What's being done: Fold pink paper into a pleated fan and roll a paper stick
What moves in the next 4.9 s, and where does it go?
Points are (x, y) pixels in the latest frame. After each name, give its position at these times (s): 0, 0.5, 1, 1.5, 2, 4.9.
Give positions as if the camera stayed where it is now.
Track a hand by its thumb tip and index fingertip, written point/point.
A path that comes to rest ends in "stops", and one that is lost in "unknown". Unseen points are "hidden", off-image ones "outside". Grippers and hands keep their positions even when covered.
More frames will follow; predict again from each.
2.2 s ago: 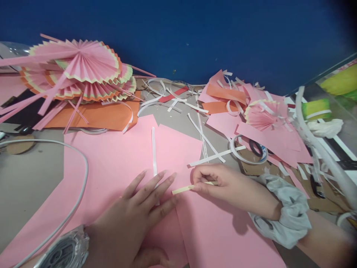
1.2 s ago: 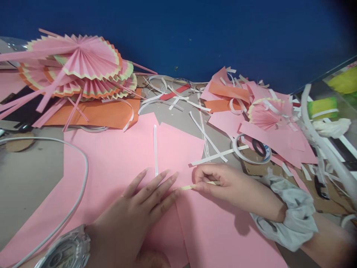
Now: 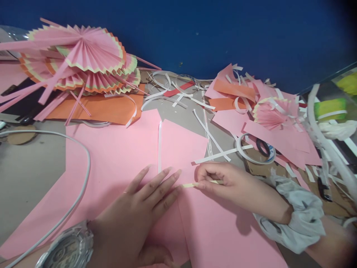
pale yellow paper strip: (196, 185) (195, 185) (195, 184) (195, 183) (195, 183) (215, 189)
left hand: (179, 255)/(183, 189) (179, 256)/(182, 188) (177, 249)/(180, 189) (167, 229)/(180, 191) (167, 227)/(181, 188) (190, 256)/(197, 183)
right hand: (197, 181)/(206, 189) (198, 182)/(207, 190) (202, 182)/(207, 192) (203, 184)/(207, 189) (203, 182)/(209, 188) (211, 158)/(219, 166)

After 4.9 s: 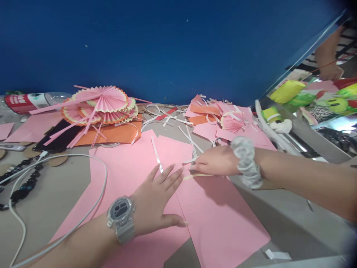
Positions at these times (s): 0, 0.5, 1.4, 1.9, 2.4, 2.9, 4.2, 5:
pale yellow paper strip: (199, 176) (197, 174) (195, 171) (194, 172) (193, 171) (194, 171) stops
left hand: (188, 223)/(187, 174) (186, 215)/(188, 175) (183, 218)/(187, 174) (182, 216)/(185, 175) (185, 221)/(188, 174) (187, 216)/(188, 172) (183, 209)/(181, 181) (186, 220)/(192, 176)
right hand: (194, 155)/(202, 161) (203, 171)/(211, 181) (200, 169)/(209, 175) (199, 169)/(206, 175) (199, 168)/(203, 175) (199, 168)/(204, 175) (205, 166)/(211, 173) (201, 169)/(207, 173)

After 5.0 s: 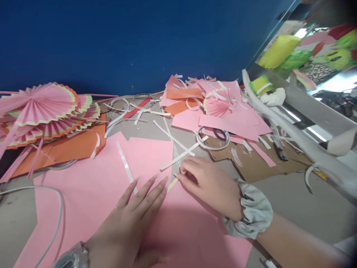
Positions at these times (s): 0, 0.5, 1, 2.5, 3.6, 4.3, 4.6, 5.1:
left hand: (165, 247)/(168, 189) (168, 252)/(168, 190) (168, 252)/(168, 190) (172, 262)/(177, 199) (174, 256)/(176, 199) (175, 258)/(177, 197) (175, 255)/(177, 196) (175, 255)/(177, 196)
right hand: (180, 174)/(187, 179) (180, 175)/(184, 179) (181, 175)/(186, 178) (186, 169)/(189, 172) (180, 173)/(182, 179) (182, 172)/(183, 179) (188, 164)/(183, 169) (181, 170)/(183, 172)

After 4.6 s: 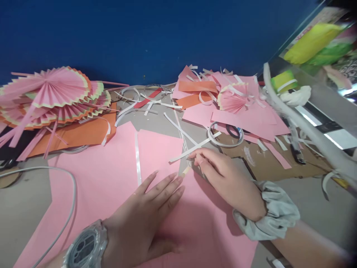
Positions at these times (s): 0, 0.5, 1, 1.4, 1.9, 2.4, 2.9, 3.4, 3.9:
pale yellow paper strip: (185, 172) (184, 173) (183, 179) (182, 180) (178, 190) (186, 174) (175, 193) (181, 171) (158, 162)
pink paper sheet: (202, 223) (202, 223) (202, 223) (191, 213) (190, 228) (203, 219) (198, 228) (194, 221) (172, 217)
left hand: (182, 244)/(185, 189) (183, 244)/(186, 189) (175, 224)/(183, 186) (161, 198)/(162, 196) (164, 200)/(164, 209) (149, 196)/(153, 209) (150, 219)/(140, 238) (152, 192)/(142, 207) (146, 180)/(152, 170)
right hand: (199, 158)/(194, 163) (191, 164)/(193, 166) (189, 170)/(194, 172) (196, 171)/(201, 173) (188, 187)/(191, 195) (219, 143)/(216, 155) (190, 163)/(177, 160) (215, 138)/(213, 139) (237, 126)/(233, 119)

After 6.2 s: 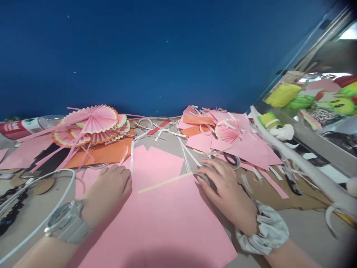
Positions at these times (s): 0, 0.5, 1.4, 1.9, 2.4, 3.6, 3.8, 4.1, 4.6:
narrow pink strip with white tape: (132, 159) (134, 159) (172, 193) (180, 185) (199, 177) (188, 175) stops
left hand: (130, 178)/(127, 188) (127, 190)/(123, 197) (163, 217)/(165, 230) (153, 188)/(156, 201) (179, 195)/(188, 200) (177, 195)/(183, 202) (179, 195)/(187, 201) (181, 193)/(190, 202) (179, 193)/(185, 203)
right hand: (202, 178)/(198, 174) (203, 178)/(198, 174) (197, 237)/(173, 210) (198, 226)/(177, 196) (195, 213)/(181, 189) (196, 202)/(176, 188) (197, 201)/(177, 188) (198, 199)/(177, 188) (197, 197)/(178, 185)

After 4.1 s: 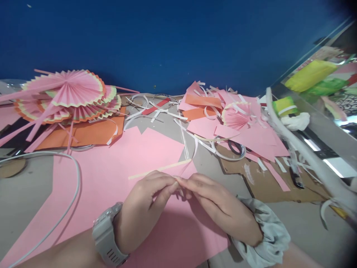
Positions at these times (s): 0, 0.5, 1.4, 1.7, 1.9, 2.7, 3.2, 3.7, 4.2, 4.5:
narrow pink strip with white tape: (189, 165) (190, 164) (191, 164) (191, 164) (191, 166) (193, 171) (188, 165) (185, 164) stops
left hand: (177, 185)/(187, 196) (175, 185)/(181, 196) (175, 185)/(185, 190) (176, 186)/(187, 190) (176, 188)/(190, 192) (179, 191)/(183, 202) stops
right hand: (197, 193)/(174, 180) (196, 190)/(175, 177) (195, 191)/(174, 176) (196, 193)/(175, 178) (197, 193)/(175, 181) (192, 191)/(184, 186) (191, 191)/(183, 193) stops

